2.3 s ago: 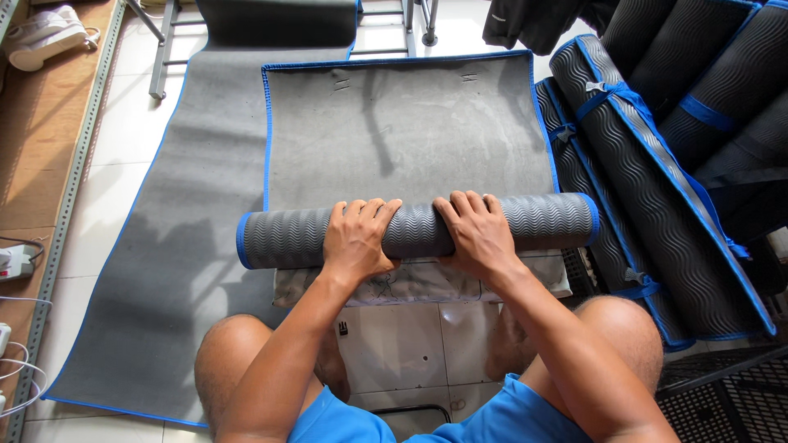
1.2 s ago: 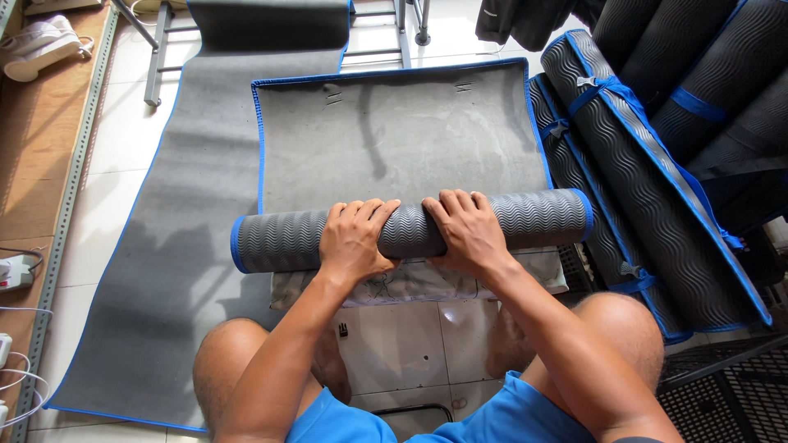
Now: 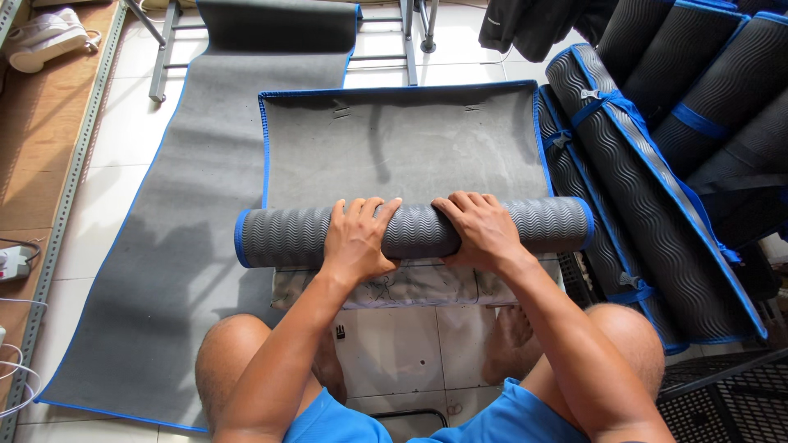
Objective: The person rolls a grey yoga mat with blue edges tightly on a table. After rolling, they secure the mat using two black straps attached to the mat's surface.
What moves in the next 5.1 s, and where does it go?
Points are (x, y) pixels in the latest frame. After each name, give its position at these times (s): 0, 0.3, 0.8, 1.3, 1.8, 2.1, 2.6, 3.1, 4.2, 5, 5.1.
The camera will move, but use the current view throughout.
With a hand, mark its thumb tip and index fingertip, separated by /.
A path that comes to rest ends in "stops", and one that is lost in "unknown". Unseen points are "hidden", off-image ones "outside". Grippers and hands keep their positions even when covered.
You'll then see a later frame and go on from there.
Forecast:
grey yoga mat with blue edges: (414, 217) (412, 221) (412, 220) (411, 221) (407, 223) (406, 223) (406, 219) (403, 224) (393, 226) (385, 229) (384, 228)
left hand: (389, 262)/(396, 203) (389, 259)/(399, 207) (397, 258)/(402, 205) (395, 260)/(404, 206) (388, 255)/(406, 205) (400, 265)/(407, 206) (403, 258)/(412, 200) (402, 264)/(417, 204) (410, 262)/(409, 201) (426, 263)/(417, 203) (427, 262)/(416, 201)
right hand: (447, 264)/(436, 205) (443, 270)/(433, 201) (443, 269)/(434, 203) (445, 266)/(434, 204) (444, 269)/(433, 204) (447, 263)/(440, 204) (446, 263)/(437, 199) (449, 269)/(448, 207) (463, 267)/(463, 199) (456, 263)/(474, 204) (454, 262)/(470, 204)

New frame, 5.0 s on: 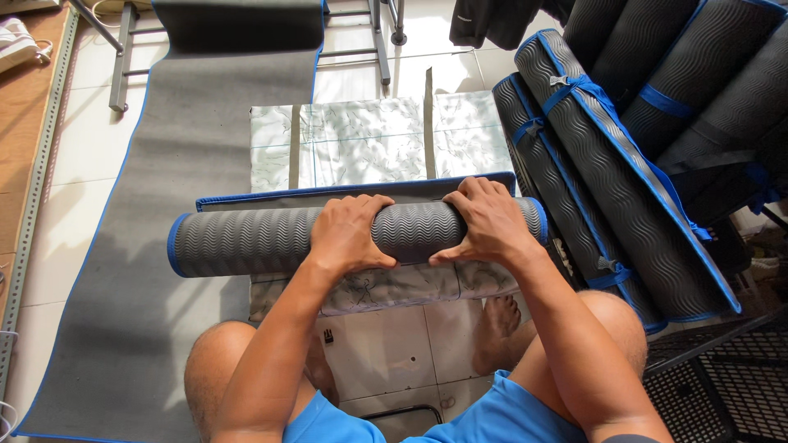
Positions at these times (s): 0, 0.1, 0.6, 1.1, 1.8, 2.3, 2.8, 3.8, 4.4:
grey yoga mat with blue edges: (358, 234) (357, 233) (357, 228) (356, 223) (360, 256) (363, 263) (364, 263) (366, 291) (372, 316)
left hand: (402, 266)/(390, 205) (403, 265)/(388, 203) (421, 232)/(373, 178) (423, 213)/(381, 173) (424, 277)/(385, 227) (464, 261)/(435, 218) (446, 293)/(451, 228) (440, 299)/(467, 266) (424, 358)/(433, 311)
right hand: (432, 265)/(447, 202) (429, 263)/(443, 203) (430, 251)/(446, 198) (418, 233)/(441, 196) (435, 285)/(451, 220) (429, 286)/(455, 230) (432, 280)/(463, 233) (485, 240)/(468, 236) (448, 310)/(419, 296)

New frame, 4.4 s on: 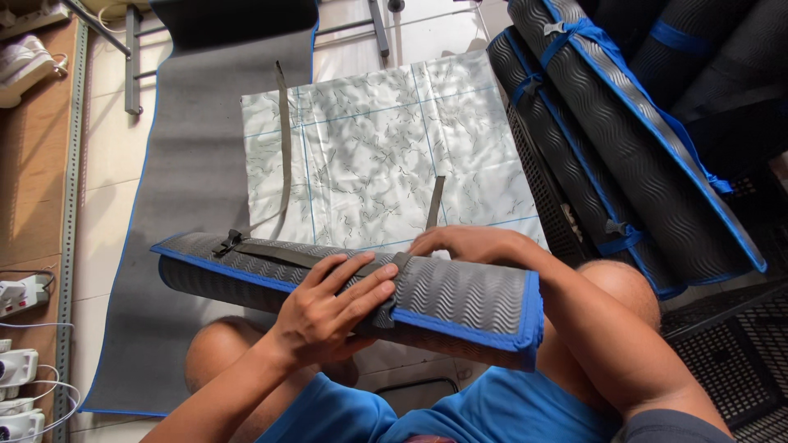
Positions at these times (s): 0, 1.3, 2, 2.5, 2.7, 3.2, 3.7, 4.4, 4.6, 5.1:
grey yoga mat with blue edges: (345, 293) (342, 238) (340, 239) (344, 242) (344, 242) (342, 242) (345, 240) stops
left hand: (385, 332)/(391, 286) (442, 245)/(433, 194) (430, 210)/(426, 200) (435, 221)/(430, 207) (440, 230)/(428, 208) (427, 219)/(425, 213) (428, 203)/(424, 200) (426, 206)/(429, 193) (422, 212)/(429, 194) (422, 211)/(432, 204)
right hand: (430, 283)/(402, 270) (438, 201)/(446, 208) (432, 187)/(441, 194) (425, 198)/(429, 199) (420, 195)/(423, 196) (438, 195)/(420, 181) (449, 209)/(446, 203) (443, 211)/(444, 202) (441, 209)/(443, 194) (442, 209)/(444, 202)

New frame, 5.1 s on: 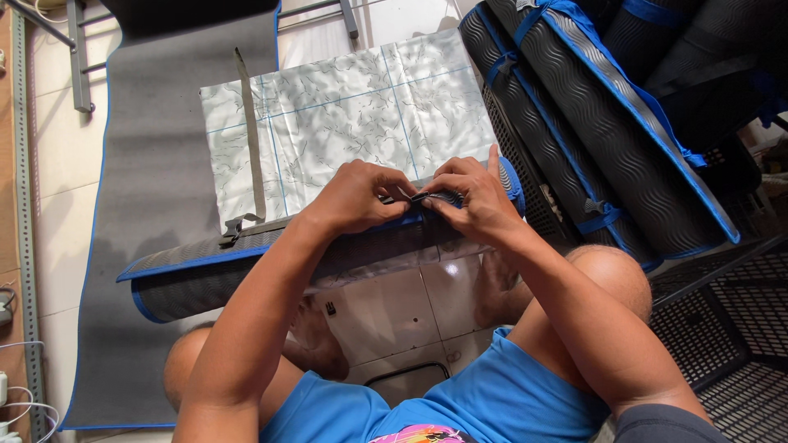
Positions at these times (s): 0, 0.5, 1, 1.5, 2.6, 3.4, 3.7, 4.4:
left hand: (404, 207)/(414, 199) (409, 206)/(417, 195) (420, 202)/(412, 196) (414, 193)/(411, 192) (410, 197)/(415, 193) (411, 200)/(404, 194) (409, 204)/(403, 200) (406, 211)/(403, 202)

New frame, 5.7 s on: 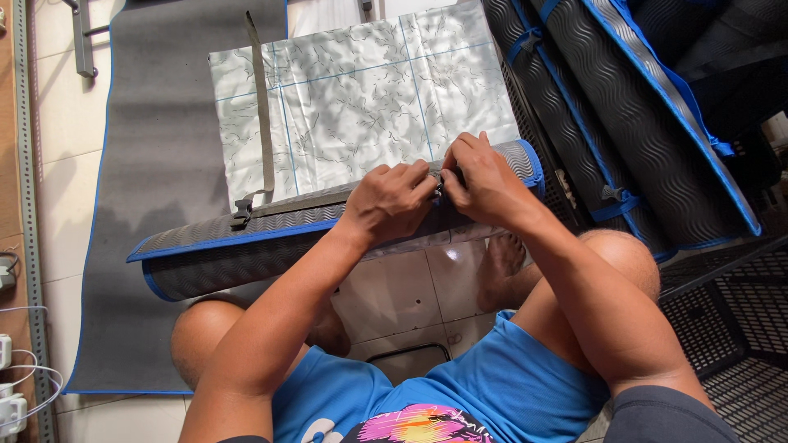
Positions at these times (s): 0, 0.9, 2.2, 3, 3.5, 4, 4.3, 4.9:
grey yoga mat with blue edges: (342, 225) (344, 224) (380, 204) (376, 215) (374, 216) (375, 216) (375, 214) (379, 210)
left hand: (433, 195)/(427, 190) (443, 225)/(441, 191) (370, 252)/(340, 164) (329, 261)/(280, 181) (316, 253)/(272, 238) (317, 256)/(271, 241) (315, 254)/(270, 245) (323, 276)/(288, 189)
right hand: (441, 173)/(451, 173) (446, 177)/(446, 171) (392, 250)/(361, 161) (347, 266)/(304, 187) (335, 261)/(279, 218) (336, 262)/(285, 209) (333, 261)/(272, 224) (337, 242)/(279, 223)

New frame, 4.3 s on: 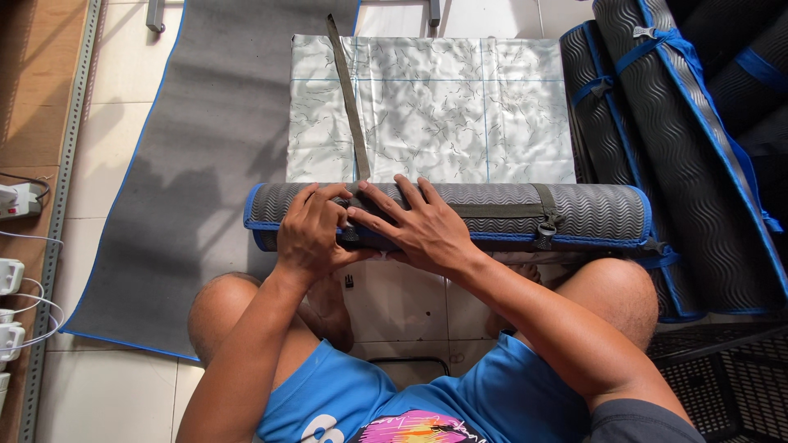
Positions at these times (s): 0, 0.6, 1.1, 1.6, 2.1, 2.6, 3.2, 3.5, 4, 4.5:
grey yoga mat with blue edges: (446, 218) (449, 215) (464, 231) (474, 244) (488, 232) (476, 178) (461, 190) (462, 193) stops
left hand: (381, 244)/(342, 226) (387, 266)/(372, 176) (382, 193)/(385, 200) (400, 212)/(404, 202) (415, 203)/(436, 192) (393, 204)/(402, 211) (381, 212)/(382, 222) (368, 221)/(383, 214) (373, 202)/(379, 199) (370, 194)/(378, 190)
right hand: (389, 254)/(348, 207) (394, 237)/(354, 207) (414, 244)/(364, 232) (454, 276)/(401, 254) (490, 266)/(481, 227) (447, 207)/(431, 148) (416, 222)/(373, 169) (419, 228)/(371, 181) (415, 235)/(377, 185) (417, 236)/(380, 187)

